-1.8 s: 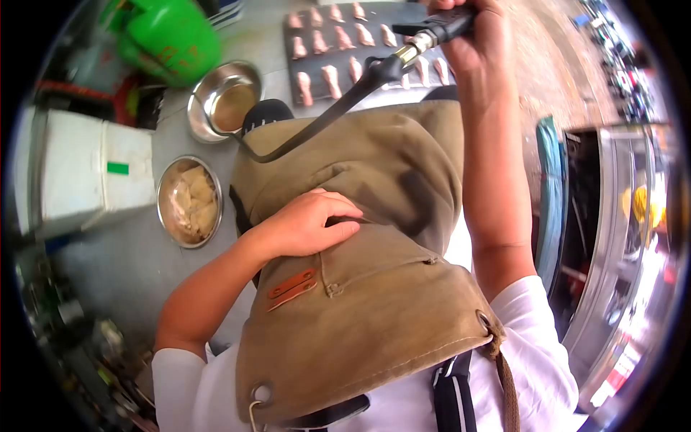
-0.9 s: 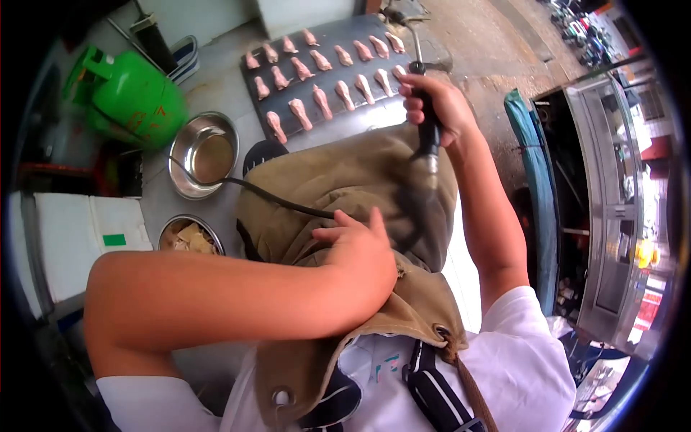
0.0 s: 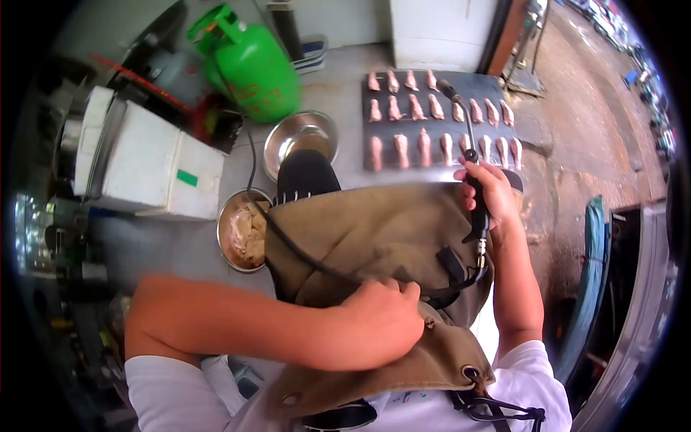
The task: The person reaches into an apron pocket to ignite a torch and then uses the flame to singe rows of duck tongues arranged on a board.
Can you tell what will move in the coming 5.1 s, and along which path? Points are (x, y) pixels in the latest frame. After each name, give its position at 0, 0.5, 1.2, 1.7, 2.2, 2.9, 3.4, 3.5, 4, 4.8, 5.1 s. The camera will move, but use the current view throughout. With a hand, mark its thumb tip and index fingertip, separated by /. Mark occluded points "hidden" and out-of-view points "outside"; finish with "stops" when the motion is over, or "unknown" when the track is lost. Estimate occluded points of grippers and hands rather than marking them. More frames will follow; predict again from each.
gas torch with black handle and hose: (475, 181) (448, 192) (436, 186) (427, 185) (404, 187) (327, 206) (311, 209) (308, 216) (310, 223) (314, 222) (423, 172)
small lighter: hidden (440, 349) (405, 179) (400, 180) (265, 199) (254, 217) (292, 239) (299, 234) (293, 236) (286, 239) (219, 234)
left hand: (390, 337)/(381, 327) (418, 355)/(425, 348) (425, 182)/(408, 179) (415, 173)/(410, 176) (275, 183)/(276, 185) (271, 205)/(273, 212) (304, 239)/(295, 226) (314, 235)/(312, 226) (319, 230)/(314, 232) (299, 233)/(298, 233) (222, 225)/(210, 210)
right hand: (468, 162)/(464, 167) (436, 174)/(432, 180) (433, 196)/(416, 176) (421, 193)/(412, 165) (402, 206)/(394, 171) (327, 220)/(310, 190) (321, 237)/(311, 215) (320, 244)/(307, 223) (321, 253)/(316, 242) (329, 244)/(320, 208) (415, 194)/(411, 169)

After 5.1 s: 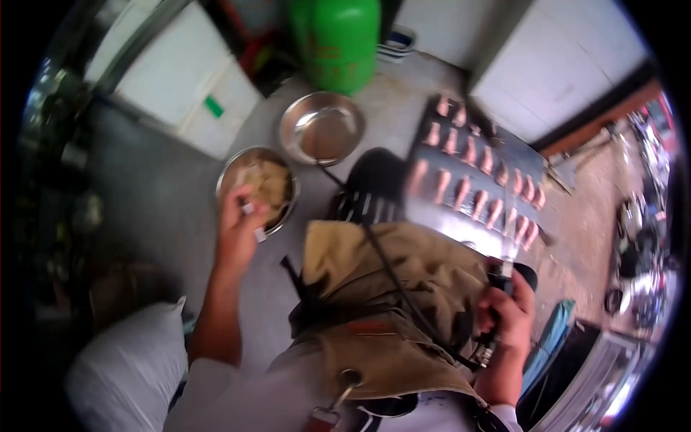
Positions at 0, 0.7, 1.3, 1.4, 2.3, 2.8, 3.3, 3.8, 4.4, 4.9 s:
gas torch with black handle and hose: (503, 275) (504, 349) (506, 345) (505, 338) (523, 319) (520, 318) (522, 316) (523, 314) (525, 310) (523, 303)
small lighter: (254, 221) (455, 185) (457, 201) (476, 262) hidden hidden hidden hidden hidden hidden
left hand: (261, 212)/(251, 186) (469, 188)/(449, 192) (477, 219)/(452, 209) (495, 285)/(474, 266) (512, 329)/(504, 314) (511, 328)/(499, 316) (512, 330)/(498, 316) (519, 327)/(499, 315) (528, 324)/(522, 301) (522, 316)/(508, 309)
right hand: (491, 293)/(492, 262) (491, 370)/(489, 342) (491, 370)/(491, 338) (493, 360)/(492, 329) (526, 343)/(529, 313) (520, 345)/(525, 314) unknown

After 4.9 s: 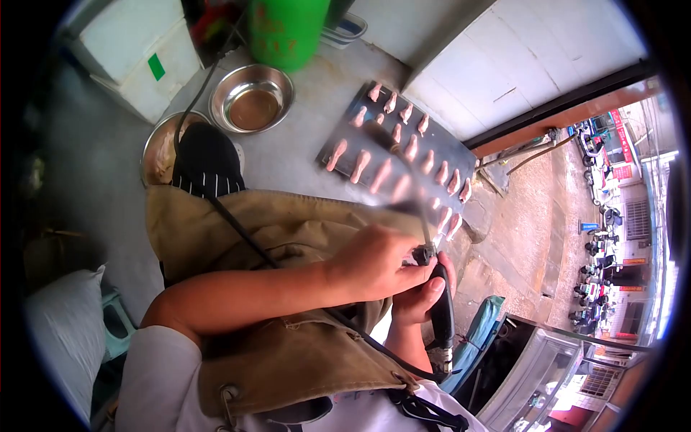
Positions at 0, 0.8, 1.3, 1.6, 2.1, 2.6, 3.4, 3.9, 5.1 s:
gas torch with black handle and hose: (431, 257) (409, 234) (464, 89) (350, 33) (284, 69) (279, 77) (297, 83) stops
left hand: (429, 269)/(411, 261) (407, 242)/(379, 241) (251, 209)/(234, 206) (305, 170)/(296, 177) (303, 144)/(300, 152) (309, 139)/(305, 149) (319, 140)/(318, 151) stops
right hand: (439, 284)/(439, 253) (422, 266)/(425, 234) (468, 78)/(456, 86) (336, 37)/(338, 40) (273, 77)/(284, 80) (269, 88)/(279, 90) (299, 98)/(286, 96) (302, 97)/(285, 94) (295, 97)/(293, 90)

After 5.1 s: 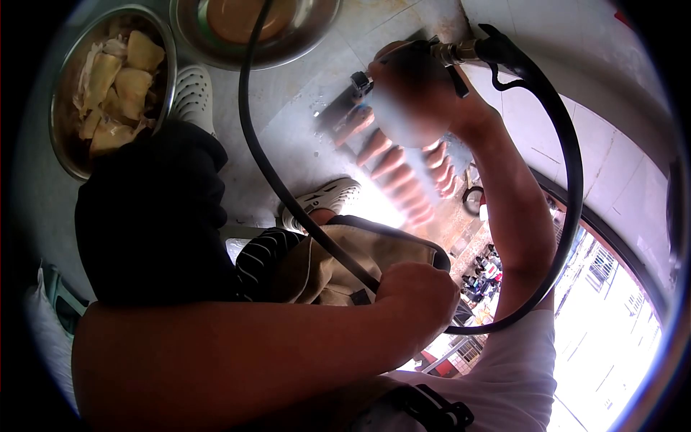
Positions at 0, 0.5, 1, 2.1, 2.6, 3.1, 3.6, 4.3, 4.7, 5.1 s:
gas torch with black handle and hose: (405, 58) (412, 52) (416, 50) (410, 61) (422, 80) (450, 75) (479, 73) (481, 163) (444, 237) (444, 239)
left hand: (427, 309)/(416, 315) (427, 309)/(417, 314) (427, 308)/(417, 311) (430, 306)/(418, 308) (424, 322)/(416, 325) (426, 319)/(419, 317) (443, 288)/(438, 292) (430, 289)/(423, 292) (402, 311)/(398, 300) (402, 304)/(398, 297)
right hand: (381, 91)/(382, 68) (384, 81)/(404, 72) (393, 76)/(385, 64) (387, 80)/(379, 55) (390, 92)/(393, 86) (415, 88)/(410, 73) (454, 69)/(446, 74) (467, 156)/(466, 142) (433, 239)/(443, 223) (434, 242)/(444, 224)

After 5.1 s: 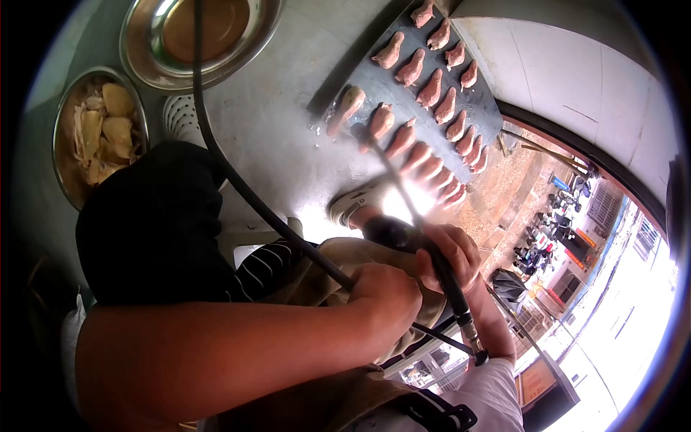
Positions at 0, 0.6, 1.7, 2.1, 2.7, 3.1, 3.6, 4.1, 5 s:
gas torch with black handle and hose: (431, 246) (444, 239) (511, 109) (513, 61) (479, 44) (496, 56) (491, 56) (506, 73) (486, 234)
small lighter: hidden hidden hidden (456, 270) (451, 245) (449, 239) (446, 239) (444, 251) hidden
left hand: (384, 322)/(382, 313) (387, 307)/(380, 311) (410, 293)/(405, 292) (439, 273)/(426, 273) (459, 245)/(432, 248) (458, 240)/(432, 244) (456, 239)/(430, 244) (449, 252)/(425, 252) (379, 325)/(373, 324)
right hand: (420, 249)/(429, 227) (433, 236)/(441, 214) (506, 102)/(492, 96) (505, 54)/(491, 55) (494, 29)/(494, 40) (507, 45)/(499, 49) (501, 47)/(497, 55) (503, 70)/(495, 80) (477, 222)/(486, 206)

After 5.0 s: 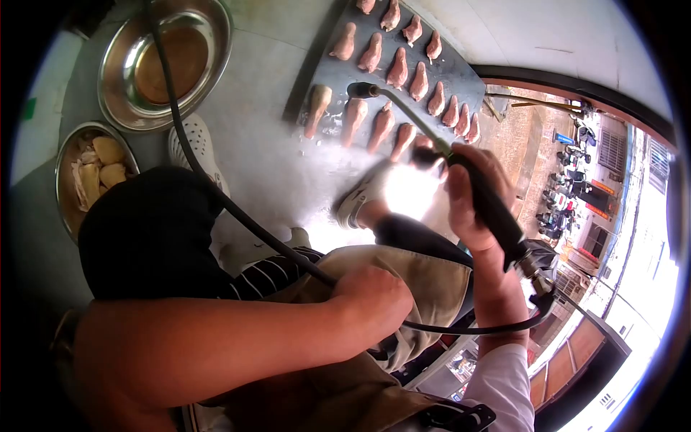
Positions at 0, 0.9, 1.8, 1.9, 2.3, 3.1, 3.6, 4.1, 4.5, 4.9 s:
gas torch with black handle and hose: (466, 178) (389, 224) (391, 217) (389, 217) (379, 212) (359, 193) (349, 197) (411, 44) (397, 6) (393, 8)
left hand: (383, 310)/(377, 310) (369, 309)/(364, 310) (401, 291)/(397, 290) (400, 293)/(397, 291) (391, 300)/(388, 294) (372, 299)/(371, 295) (370, 303)/(368, 290) (429, 280)/(422, 276) (446, 262)/(437, 257) (460, 265)/(437, 258)
right hand: (452, 167)/(457, 148) (384, 234)/(389, 213) (393, 227)/(388, 202) (390, 225)/(385, 199) (371, 216)/(370, 186) (355, 185)/(353, 158) (346, 188)/(340, 162) (388, 54)/(383, 44) (377, 13)/(382, 22) (371, 18)/(385, 31)

